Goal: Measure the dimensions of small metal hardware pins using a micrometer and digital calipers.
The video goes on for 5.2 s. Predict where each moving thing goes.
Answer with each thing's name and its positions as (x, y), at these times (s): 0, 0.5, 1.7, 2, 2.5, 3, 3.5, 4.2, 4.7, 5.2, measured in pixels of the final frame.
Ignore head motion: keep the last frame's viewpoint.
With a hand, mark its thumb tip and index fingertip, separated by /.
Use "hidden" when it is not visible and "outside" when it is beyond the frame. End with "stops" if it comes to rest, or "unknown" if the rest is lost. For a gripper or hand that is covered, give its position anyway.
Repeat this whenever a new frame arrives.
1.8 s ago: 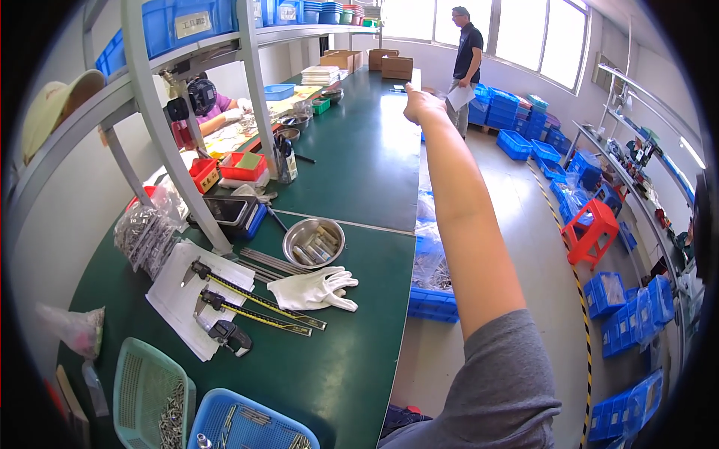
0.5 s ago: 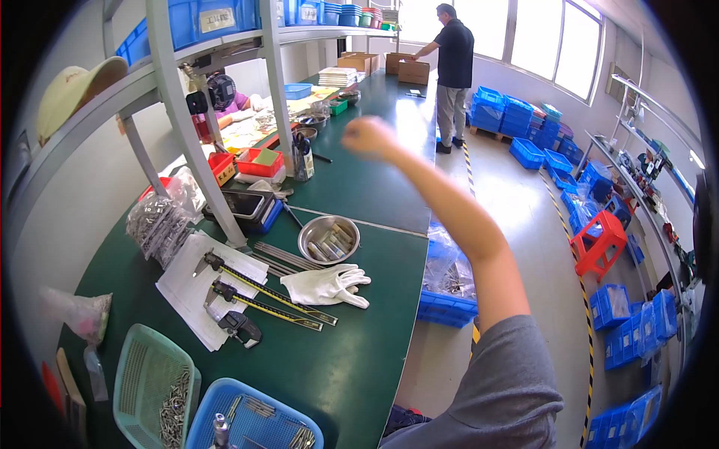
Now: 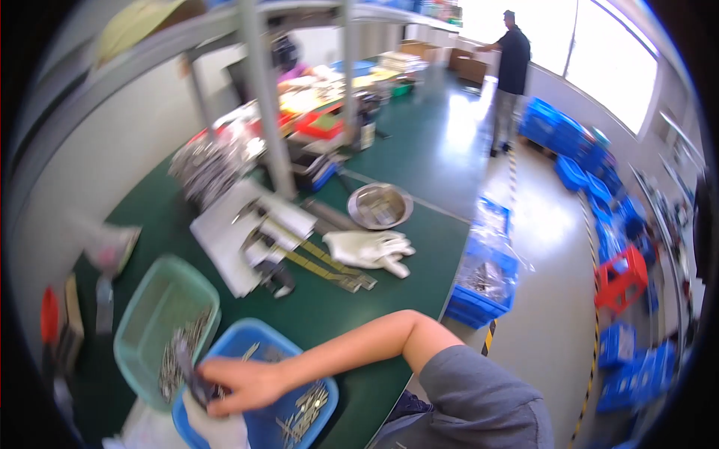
black and silver digital micrometer: (199, 383) (203, 340) (202, 355) (197, 354) (223, 343) (223, 343) (208, 354) stops
small steel pin: hidden hidden (176, 380) (191, 382) (223, 384) (222, 392) (222, 399) stops
left hand: (229, 387)/(201, 372) (158, 410)/(161, 398) (161, 372)/(164, 370) (168, 370)/(173, 364) (201, 376)/(210, 374) (212, 377)/(216, 373) (203, 385)/(201, 371) (204, 387)/(200, 368) (205, 386)/(208, 372) (205, 385)/(207, 371)
right hand: (218, 409)/(211, 386) (211, 346)/(191, 326) (203, 350)/(186, 352) (200, 350)/(186, 352) (222, 280)/(204, 341) (220, 302)/(208, 349) (199, 317)/(199, 370) (197, 317)/(195, 366) (194, 316)/(195, 365) (199, 312)/(194, 362)

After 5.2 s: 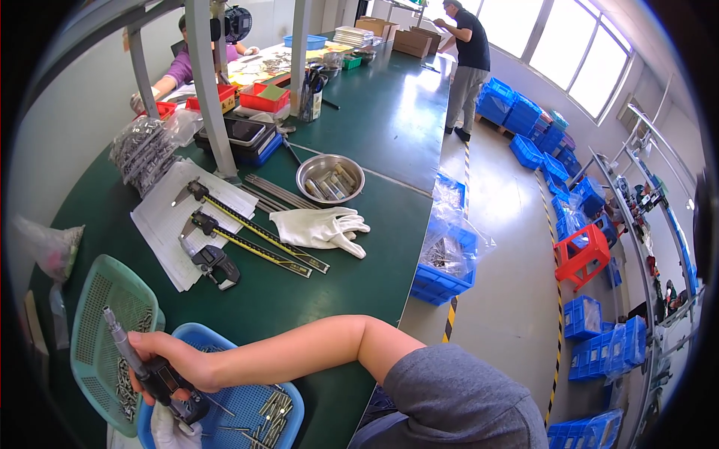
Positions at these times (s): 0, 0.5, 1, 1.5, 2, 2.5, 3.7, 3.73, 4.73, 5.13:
black and silver digital micrometer: (154, 376) (168, 357) (168, 363) (170, 368) (168, 371) (166, 372) (154, 383) (158, 379) (162, 370) (169, 371)
small steel pin: (183, 424) (192, 418) (202, 411) (203, 410) (203, 415) hidden hidden hidden (204, 417) hidden
left hand: (164, 409)/(161, 392) (172, 391)/(178, 385) (173, 393)/(187, 396) (176, 395)/(189, 400) (174, 395)/(191, 403) (172, 399)/(184, 402) (161, 408)/(167, 400) (163, 403)/(170, 401) (173, 396)/(188, 405) (175, 397)/(185, 404)
right hand: (133, 326)/(143, 388) (149, 304)/(151, 363) (149, 296)/(148, 366) (147, 299)/(152, 374) (149, 304)/(149, 377) (145, 326)/(153, 379) (121, 331)/(139, 394) (126, 323)/(141, 386) (140, 305)/(150, 373) (136, 327)/(153, 374)

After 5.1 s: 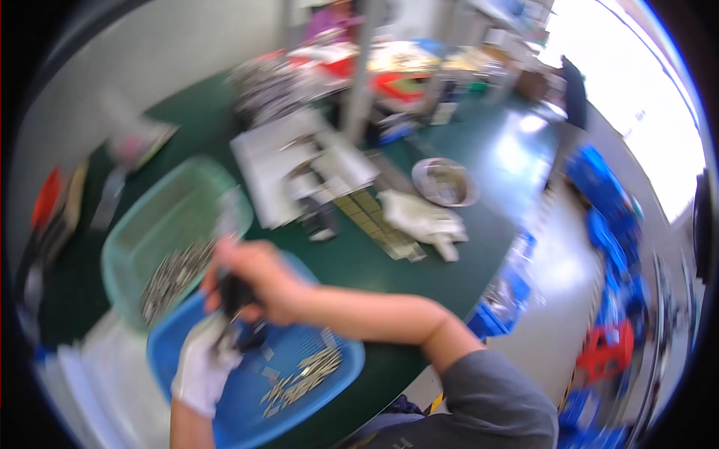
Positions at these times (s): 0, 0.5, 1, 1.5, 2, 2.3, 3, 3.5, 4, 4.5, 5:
black and silver digital micrometer: (235, 292) (216, 287) (215, 274) (226, 274) (241, 272) (246, 280) (245, 283) (246, 285) (244, 296) (241, 300) (246, 280)
small steel pin: hidden hidden hidden hidden (198, 315) (216, 339) (227, 336) (235, 345) (250, 348) (254, 349) (231, 341)
left hand: (214, 319)/(220, 330) (193, 315)/(203, 315) (216, 346)/(215, 335) (191, 368)/(186, 358) (183, 298)/(195, 304) (198, 318)/(213, 332) (213, 318)/(228, 323) (211, 326)/(228, 329) (227, 333)/(238, 337) (225, 330)/(241, 334) (203, 319)/(218, 323)
right hand: (224, 234)/(210, 288) (215, 228)/(195, 289) (221, 231)/(200, 269) (227, 233)/(206, 271) (248, 227)/(215, 267) (251, 232)/(222, 273) (249, 232)/(221, 279) (265, 208)/(220, 281) (257, 217)/(219, 296) (248, 223)/(221, 302) (260, 211)/(222, 276)

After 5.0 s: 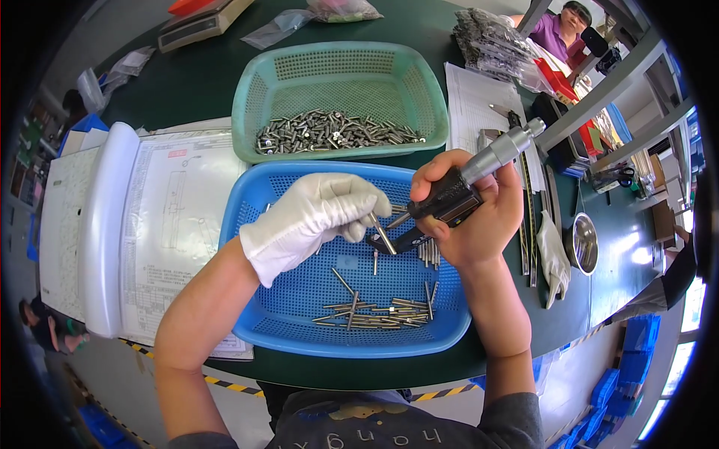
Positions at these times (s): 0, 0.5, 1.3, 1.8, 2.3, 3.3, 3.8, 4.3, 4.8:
black and silver digital micrometer: (451, 194) (448, 203) (448, 207) (442, 202) (438, 196) (446, 200) (427, 193) (445, 177) (444, 177)
small steel pin: (382, 233) (388, 251) (381, 256) (379, 254) (374, 251) (380, 257) (371, 253) (362, 281) (362, 281)
left hand: (376, 193)/(378, 207) (383, 217)/(382, 228) (384, 219)/(386, 234) (377, 209)/(380, 231) (379, 207)/(367, 237) (382, 209)/(373, 240) (378, 204)/(364, 234) (352, 226)/(341, 225) (339, 210)/(335, 204)
right hand: (508, 152)/(435, 172) (510, 155)/(433, 182) (524, 162)/(425, 195) (505, 149)/(416, 183) (500, 143)/(415, 175) (506, 150)/(419, 179) (488, 137)/(405, 166) (496, 145)/(430, 145) (487, 146)/(428, 146)

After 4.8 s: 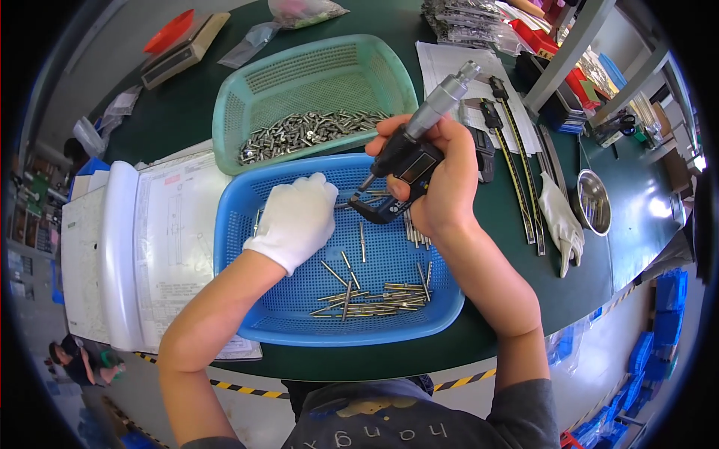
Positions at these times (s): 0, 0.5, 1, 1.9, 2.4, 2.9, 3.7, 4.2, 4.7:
black and silver digital micrometer: (406, 155) (403, 176) (406, 183) (394, 190) (397, 181) (400, 172) (399, 176) stops
small steel pin: hidden (360, 242) (362, 249) (368, 260) (362, 244) (357, 237) (359, 243) (353, 244) (354, 249)
left hand: (324, 207)/(319, 202) (339, 230)/(347, 221) (338, 235)/(345, 230) (340, 245)/(349, 240) (342, 216)/(345, 223) (341, 201)/(345, 221) (337, 198)/(346, 225) (343, 201)/(346, 227) (345, 205)/(349, 231)
right hand: (445, 113)/(383, 128) (445, 106)/(381, 154) (449, 111)/(380, 169) (430, 116)/(369, 184) (448, 104)/(366, 168) (450, 103)/(373, 159) (442, 108)/(371, 163) (448, 110)/(370, 160) (460, 107)/(368, 160)

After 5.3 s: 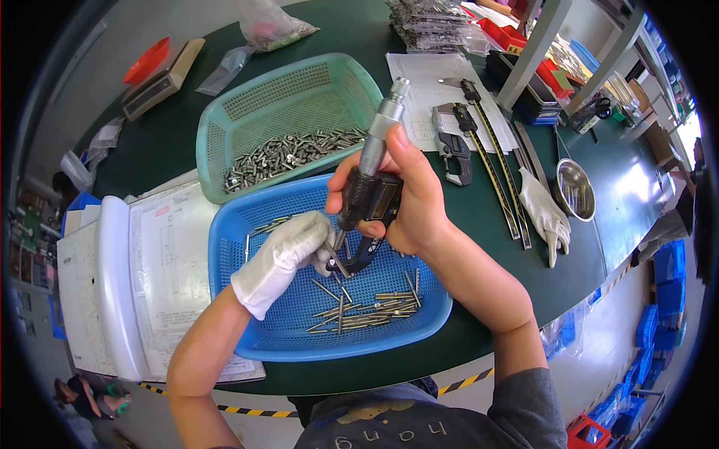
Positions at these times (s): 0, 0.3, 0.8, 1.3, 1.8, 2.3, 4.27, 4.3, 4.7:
black and silver digital micrometer: (368, 195) (360, 196) (378, 174) (372, 184) (372, 191) (372, 195) (362, 205) stops
small steel pin: (339, 264) (331, 268) (321, 291) stops
small steel pin: hidden hidden hidden (301, 220) (343, 261) (353, 273) (345, 278) (346, 277) (356, 282)
left hand: (323, 218)/(331, 243) (317, 217)/(323, 244) (272, 242)/(270, 237) (291, 234)/(290, 234) (325, 263)/(319, 259) (337, 279)/(332, 270) (332, 275)/(338, 260) (330, 271)/(337, 256) (326, 271)/(337, 259)
right hand: (408, 119)/(337, 184) (403, 115)/(332, 180) (420, 115)/(354, 152) (411, 117)/(350, 162) (410, 115)/(346, 175) (397, 122)/(345, 181) (402, 115)/(338, 198) (399, 116)/(334, 198) (388, 121)/(331, 197)

